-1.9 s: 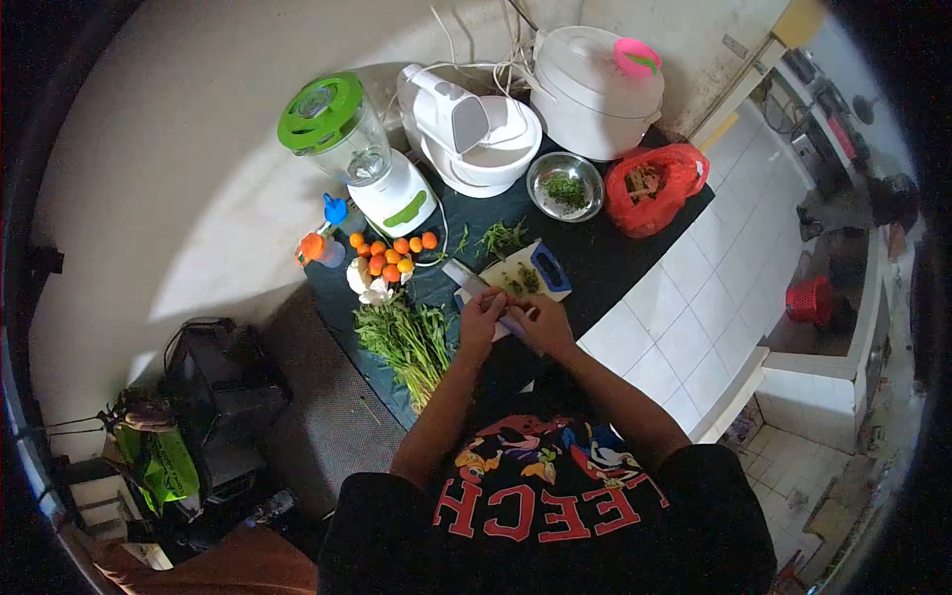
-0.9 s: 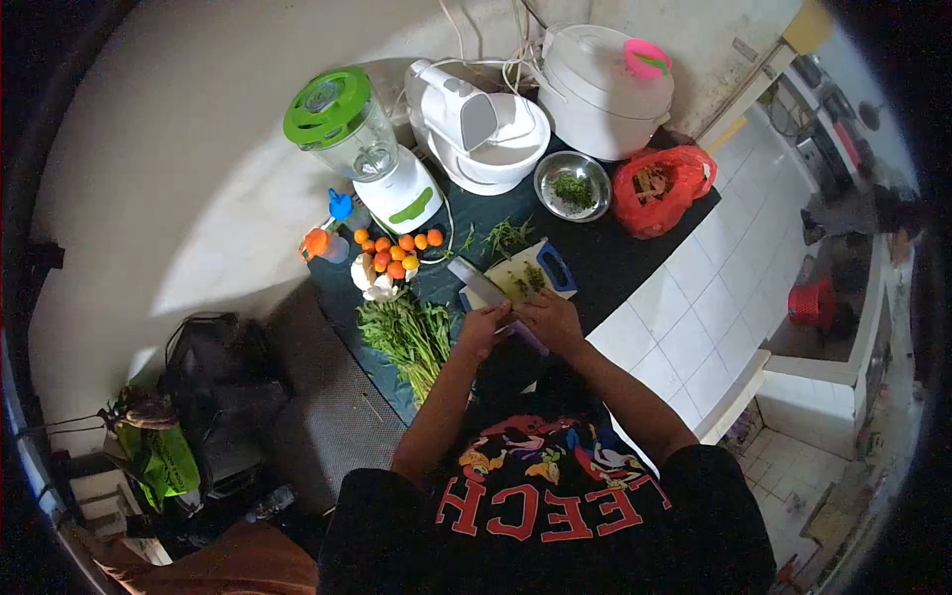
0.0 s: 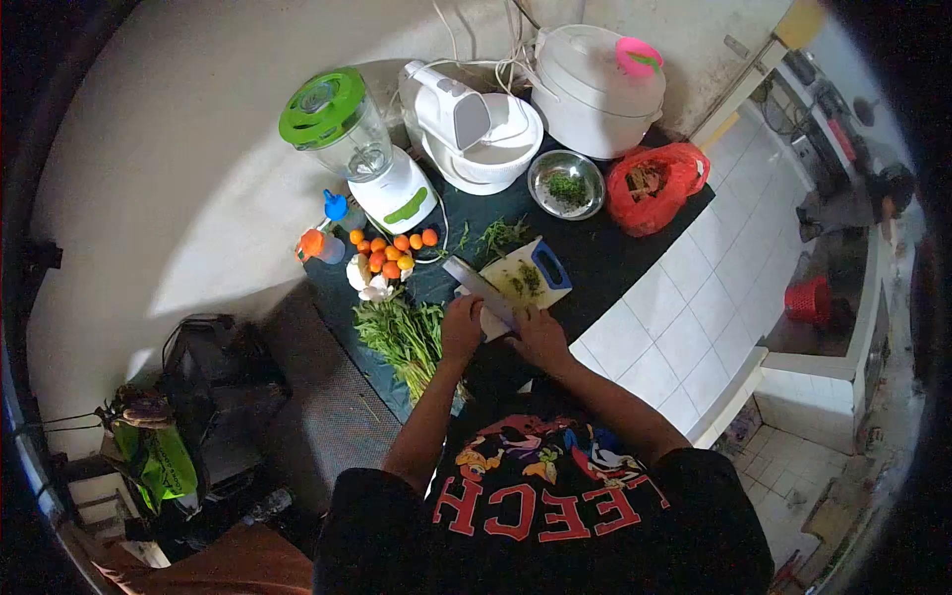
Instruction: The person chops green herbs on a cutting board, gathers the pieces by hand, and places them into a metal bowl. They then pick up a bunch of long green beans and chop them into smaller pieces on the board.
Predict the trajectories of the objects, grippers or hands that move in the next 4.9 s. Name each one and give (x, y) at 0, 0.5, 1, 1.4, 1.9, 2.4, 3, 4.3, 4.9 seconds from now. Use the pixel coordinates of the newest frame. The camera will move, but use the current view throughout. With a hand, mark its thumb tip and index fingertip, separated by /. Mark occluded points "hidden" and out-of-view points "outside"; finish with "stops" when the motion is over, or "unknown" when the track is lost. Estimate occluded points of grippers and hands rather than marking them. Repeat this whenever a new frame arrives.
kitchen knife with purple handle: (489, 299) (509, 303) (517, 310) (514, 309) stops
small bundle of green herb sprigs: (474, 300) (487, 301) (499, 299) stops
left hand: (481, 299)/(481, 295) (483, 291)/(481, 287) (501, 291)/(497, 289) stops
right hand: (512, 328)/(520, 307) (529, 334)/(534, 322) (534, 335)/(535, 325) (525, 333)/(527, 319) (521, 335)/(524, 320) (519, 336)/(520, 321) (520, 336)/(524, 320) (512, 321)/(517, 309) (514, 322)/(518, 312)

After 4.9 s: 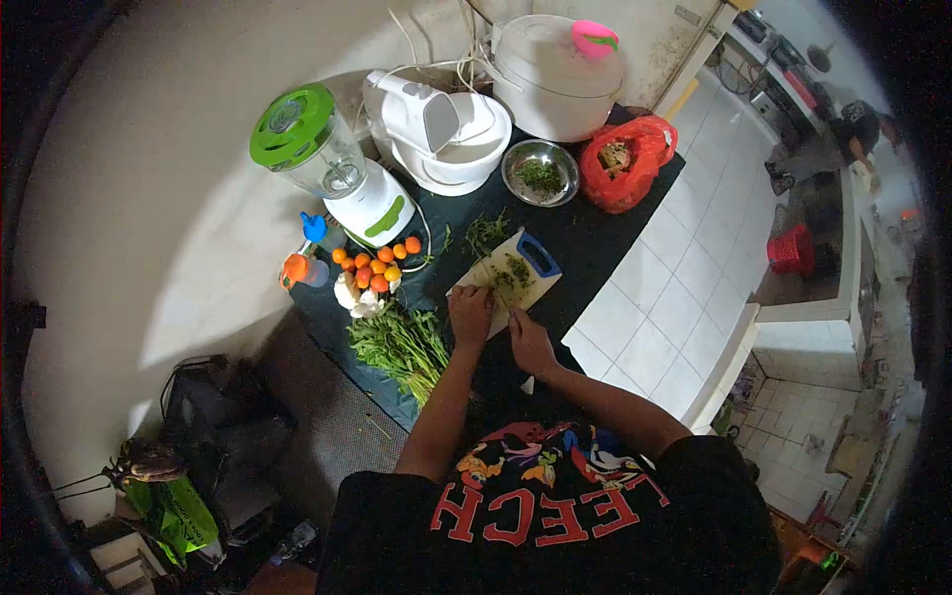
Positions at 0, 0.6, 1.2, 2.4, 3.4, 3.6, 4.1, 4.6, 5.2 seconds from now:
left hand: (486, 292)/(484, 287) (487, 292)/(483, 288) (489, 292)/(484, 285) (488, 293)/(487, 291) (487, 292)/(485, 288) (493, 289)/(493, 281) (471, 236)/(474, 232) (473, 237)/(479, 236) (474, 228)/(475, 223)
right hand: (512, 316)/(513, 305) (510, 321)/(512, 309) (513, 324)/(515, 311) (501, 307)/(502, 293) (502, 314)/(506, 302) (521, 312)/(522, 298) (536, 337)/(530, 318) (520, 328)/(507, 309) (506, 317)/(501, 305)

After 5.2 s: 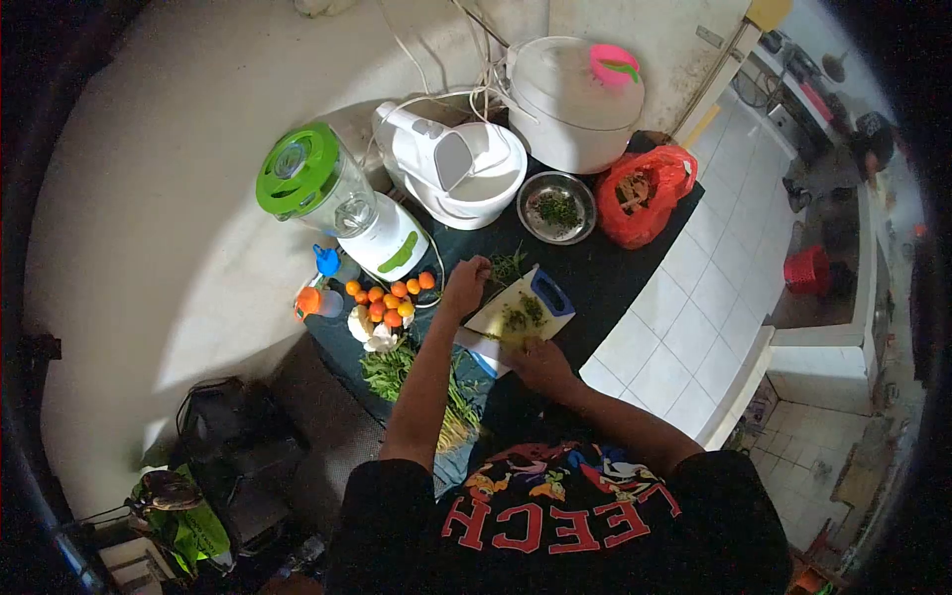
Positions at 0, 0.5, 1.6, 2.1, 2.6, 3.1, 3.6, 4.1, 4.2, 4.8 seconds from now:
left hand: (487, 267)/(488, 263) (485, 270)/(487, 264) (472, 269)/(480, 271) (480, 275)/(493, 271) (481, 269)/(484, 264) (490, 273)/(491, 269) (482, 272)/(481, 268) (488, 274)/(489, 270) (483, 273)/(487, 270) (500, 282)/(501, 280)
right hand: (517, 358)/(513, 346) (495, 270)/(498, 263) (506, 253)/(502, 253) (502, 274)/(498, 276) (502, 280)/(504, 279) (502, 276)/(503, 273) (506, 270)/(501, 265) (499, 259)/(498, 258) (499, 265)/(497, 263) (507, 280)/(503, 277)

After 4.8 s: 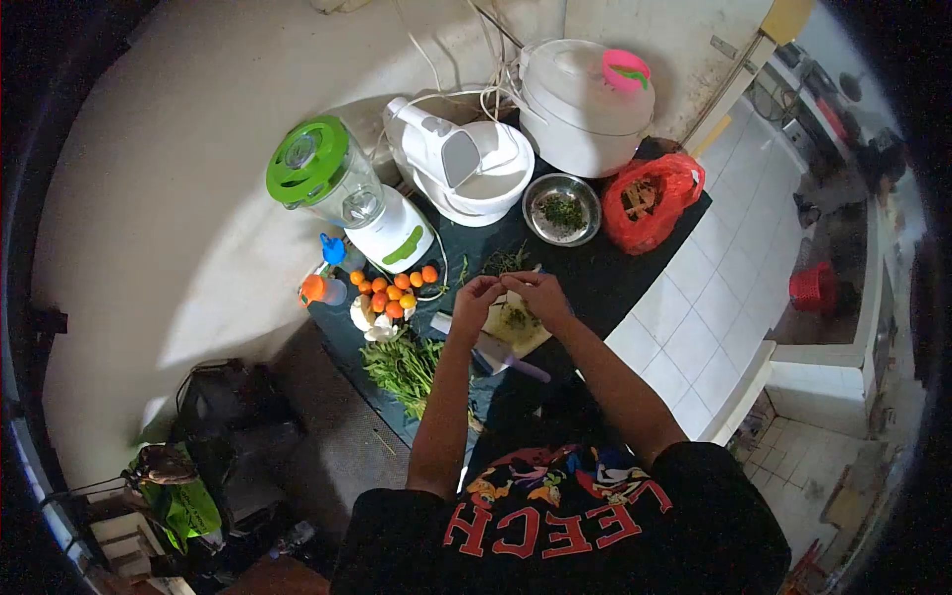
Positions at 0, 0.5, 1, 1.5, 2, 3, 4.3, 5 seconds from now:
handful of thin green herb stems: (500, 283) (505, 290) (483, 313) (496, 324) (507, 321) (508, 320) (501, 341) (469, 348)
left hand: (500, 280)/(502, 278) (509, 289)/(506, 284) (489, 305)/(485, 299) (493, 319)/(495, 317) (507, 323)/(508, 314) (494, 302)/(507, 303) (503, 344)/(501, 339) (472, 342)/(471, 341)
right hand: (507, 278)/(504, 275) (512, 280)/(507, 280) (514, 352)/(519, 333) (512, 328)/(511, 307) (519, 318)/(518, 311) (515, 317)/(520, 314) (507, 336)/(510, 335) (527, 376)/(532, 361)

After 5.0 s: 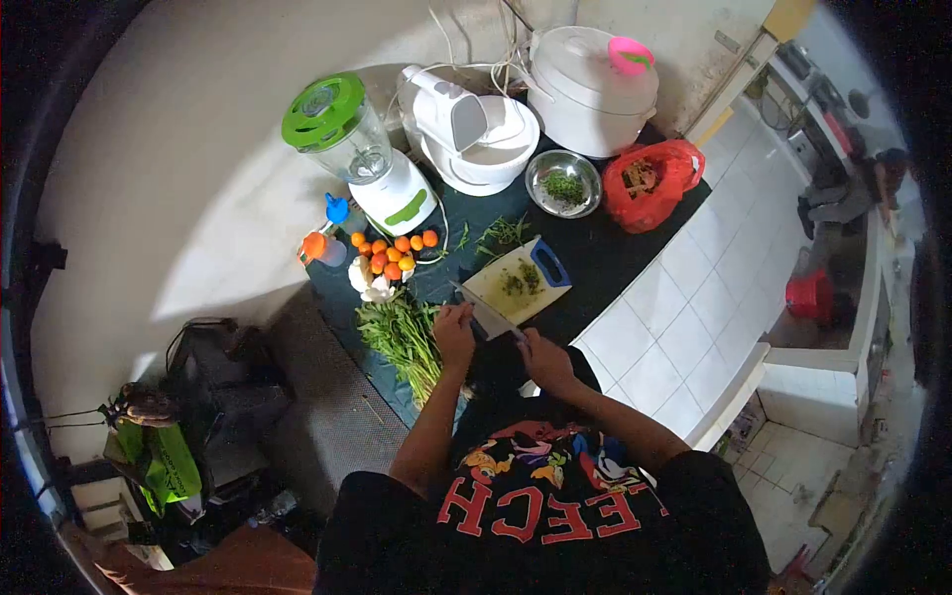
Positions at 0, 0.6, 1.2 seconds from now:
kitchen knife with purple handle: (498, 317) (522, 312) (518, 307)
handful of thin green herb stems: (466, 308) (500, 293) (506, 297)
left hand: (469, 302)/(467, 302) (503, 289)/(499, 284) (502, 298)/(500, 290)

